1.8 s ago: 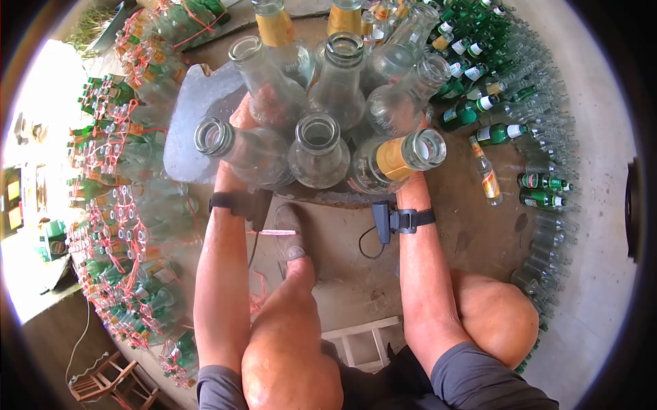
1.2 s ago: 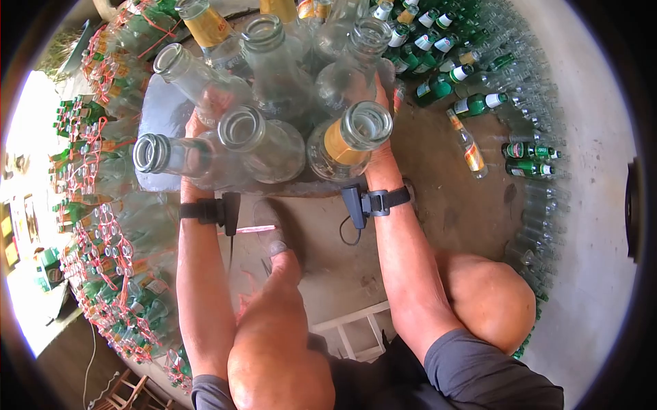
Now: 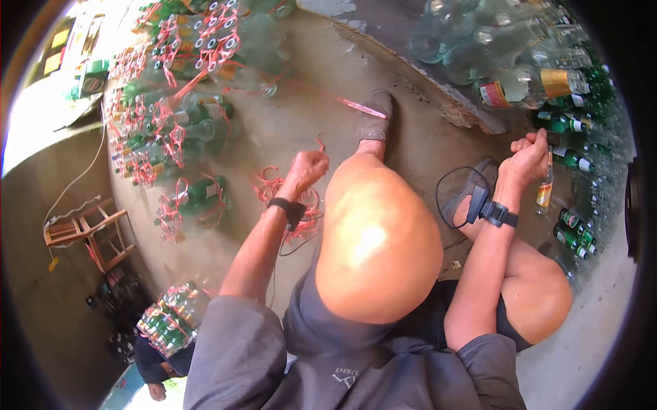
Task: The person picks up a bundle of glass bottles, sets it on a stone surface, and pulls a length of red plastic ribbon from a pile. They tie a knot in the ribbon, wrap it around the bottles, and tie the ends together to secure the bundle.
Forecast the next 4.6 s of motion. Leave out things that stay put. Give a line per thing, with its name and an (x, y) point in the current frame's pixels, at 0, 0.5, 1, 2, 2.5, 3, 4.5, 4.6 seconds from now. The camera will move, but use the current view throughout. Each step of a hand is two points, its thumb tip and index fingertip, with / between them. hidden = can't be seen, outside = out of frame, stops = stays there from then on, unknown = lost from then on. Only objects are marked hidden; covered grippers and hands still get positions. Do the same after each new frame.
red plastic ribbon: hidden hidden hidden hidden (264, 225) (222, 255) (312, 374) (324, 380)
left hand: (325, 162)/(325, 162) (305, 211)/(308, 209) (324, 221)/(333, 224) (265, 213)/(254, 202) (259, 227)/(260, 224) (219, 258)/(219, 254) (264, 286)/(265, 282) (262, 282)/(263, 277)
right hand: (541, 130)/(530, 135) (455, 126)/(450, 145) unknown

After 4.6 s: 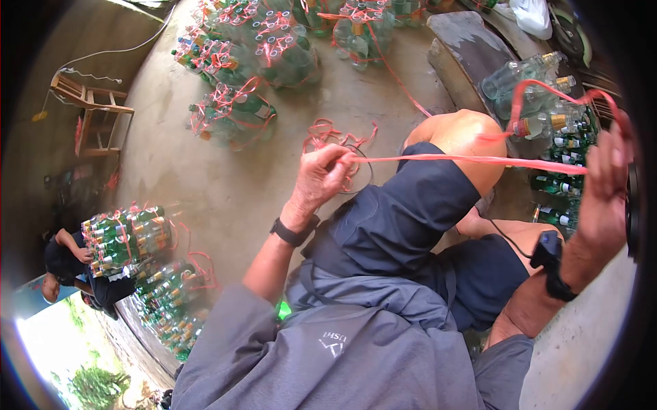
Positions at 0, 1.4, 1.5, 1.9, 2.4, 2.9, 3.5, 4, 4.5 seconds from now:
red plastic ribbon: (493, 160) hidden hidden (594, 194) (546, 254) (506, 283) (526, 264) (512, 239) (497, 256)

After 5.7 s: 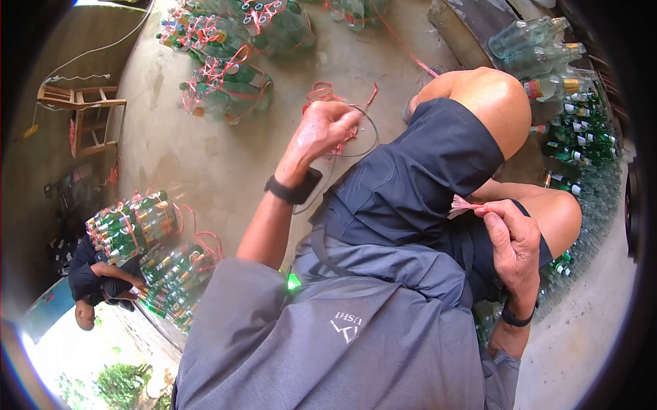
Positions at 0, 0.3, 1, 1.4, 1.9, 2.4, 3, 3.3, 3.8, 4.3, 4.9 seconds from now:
red plastic ribbon: (467, 207) (477, 193) (465, 193) (464, 192) (466, 189) (487, 171) (421, 139) (427, 232) (495, 220) (538, 217) (520, 152)
red plastic ribbon: hidden hidden (319, 129) (319, 135) (304, 128) (284, 108) (319, 97) (392, 130) (459, 164) (490, 169) (497, 192)
left hand: (359, 120)/(354, 128) (317, 129)/(318, 125) (325, 134)/(317, 135) (316, 134)/(315, 135) (299, 128)/(301, 124) (270, 106)/(281, 104) (280, 116)/(310, 94) (396, 182)/(406, 165) (406, 185)/(406, 180) (401, 190)/(401, 189) (504, 135)/(502, 135)
right hand: (490, 213)/(484, 209) (497, 200)/(487, 198) (484, 199)/(479, 196) (484, 198)/(478, 197) (486, 190)/(478, 193) (501, 181)/(480, 199) (436, 146)/(398, 150) (430, 120)/(391, 124) (543, 120)/(507, 105) (587, 142)/(562, 114) (548, 169)/(522, 161)

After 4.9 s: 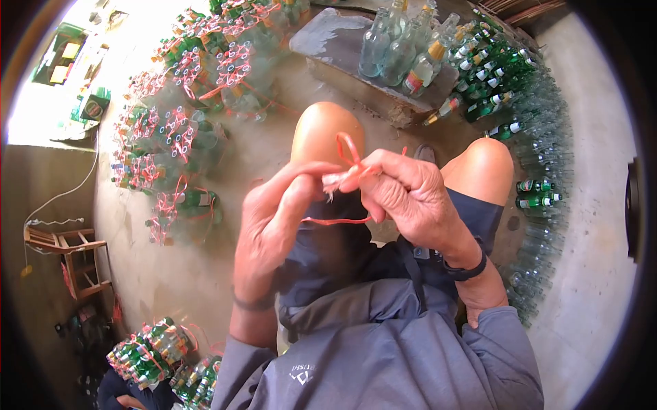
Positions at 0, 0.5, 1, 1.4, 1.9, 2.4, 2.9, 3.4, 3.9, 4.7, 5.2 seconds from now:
red plastic ribbon: (337, 181) (345, 208) (344, 220) (386, 162) (401, 140) (410, 217) (409, 225) (405, 230) (407, 229) (414, 238) (410, 229)
red plastic ribbon: (337, 221) (348, 225) (340, 198) (344, 214) (318, 235) (315, 231) (315, 232) (312, 233) (312, 233) (316, 235) (379, 128)
left hand: (317, 180)/(329, 175) (332, 143)/(353, 157) (291, 127)/(313, 136) (294, 131)/(315, 142) (401, 159)/(415, 156) (404, 163)/(418, 170) (402, 160)/(416, 176) (402, 167)/(408, 175) (400, 168)/(407, 178) (407, 180)/(410, 194) (368, 145)/(377, 153)
right hand: (369, 173)/(349, 183) (358, 211)/(357, 212) (358, 220)/(356, 223) (392, 168)/(372, 169) (415, 152)/(393, 137) (420, 146)/(388, 143) (417, 149)/(385, 150) (424, 152)/(393, 153) (420, 158)/(409, 159) (432, 161)/(423, 161) (439, 264)/(436, 262)

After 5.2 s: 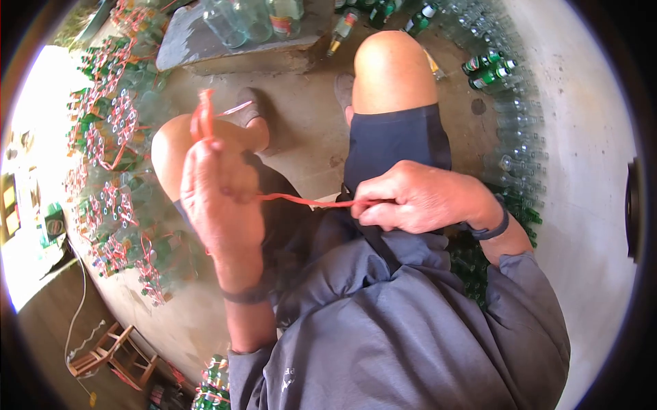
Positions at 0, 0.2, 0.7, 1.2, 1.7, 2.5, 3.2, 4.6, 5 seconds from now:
red plastic ribbon: (303, 201) (360, 163) (429, 101) (468, 74) (430, 80) (401, 34) (349, 55) (287, 96) (290, 104)
red plastic ribbon: (201, 121) (241, 217) (87, 153) (143, 52) (271, 134) (183, 62) (207, 175) (203, 186) (203, 192)
left hand: (200, 146)/(217, 145) (154, 152)/(171, 146) (94, 159)/(105, 151) (157, 80)/(178, 63) (386, 64)/(395, 76) (185, 76)/(201, 73) (302, 96)/(327, 102) (275, 122)/(294, 113) (274, 131)/(288, 123)
right hand: (371, 218)/(370, 214) (453, 163)/(452, 168) (523, 109)/(519, 118) (539, 82)/(522, 88) (460, 84)/(457, 91) (552, 77)/(538, 67) (398, 29)/outside (305, 153)/(318, 158) (303, 141)/(314, 134)

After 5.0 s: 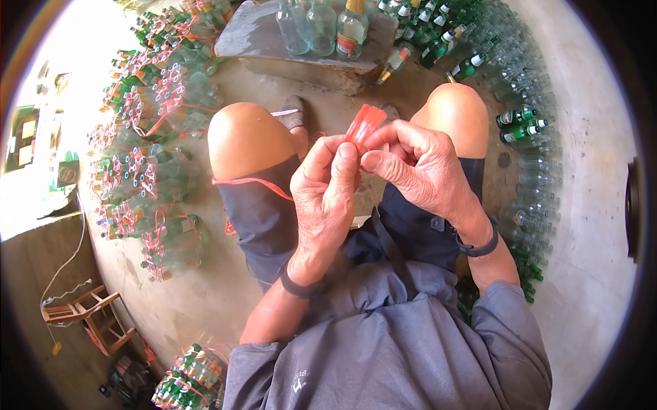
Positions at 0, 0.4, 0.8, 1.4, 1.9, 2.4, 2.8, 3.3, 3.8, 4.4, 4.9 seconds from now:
red plastic ribbon: (364, 125) (391, 130) (389, 133) (363, 150) (353, 147) (352, 149) (367, 180) (351, 148) (347, 151) stops
red plastic ribbon: (263, 181) (269, 184) (267, 189) (264, 197) (261, 203) (265, 200) (258, 203) (259, 229) (266, 228) stops
left hand: (347, 145)/(358, 141) (374, 155)/(379, 159) (378, 161)/(380, 165) (371, 171)/(374, 179) (360, 163)/(360, 170) (368, 168)/(376, 174) (352, 155)/(373, 151) (358, 157)/(370, 157) (360, 161)/(367, 159) (360, 159)/(360, 154) (366, 170)/(369, 166)
right hand: (369, 160)/(376, 156) (380, 144)/(376, 148) (384, 144)/(379, 150) (398, 136)/(395, 145) (398, 157)/(386, 128) (386, 166)/(381, 156) (377, 174)/(374, 171) (374, 186)/(372, 180) (397, 142)/(380, 165) (390, 164)/(362, 152) (387, 169)/(377, 165)

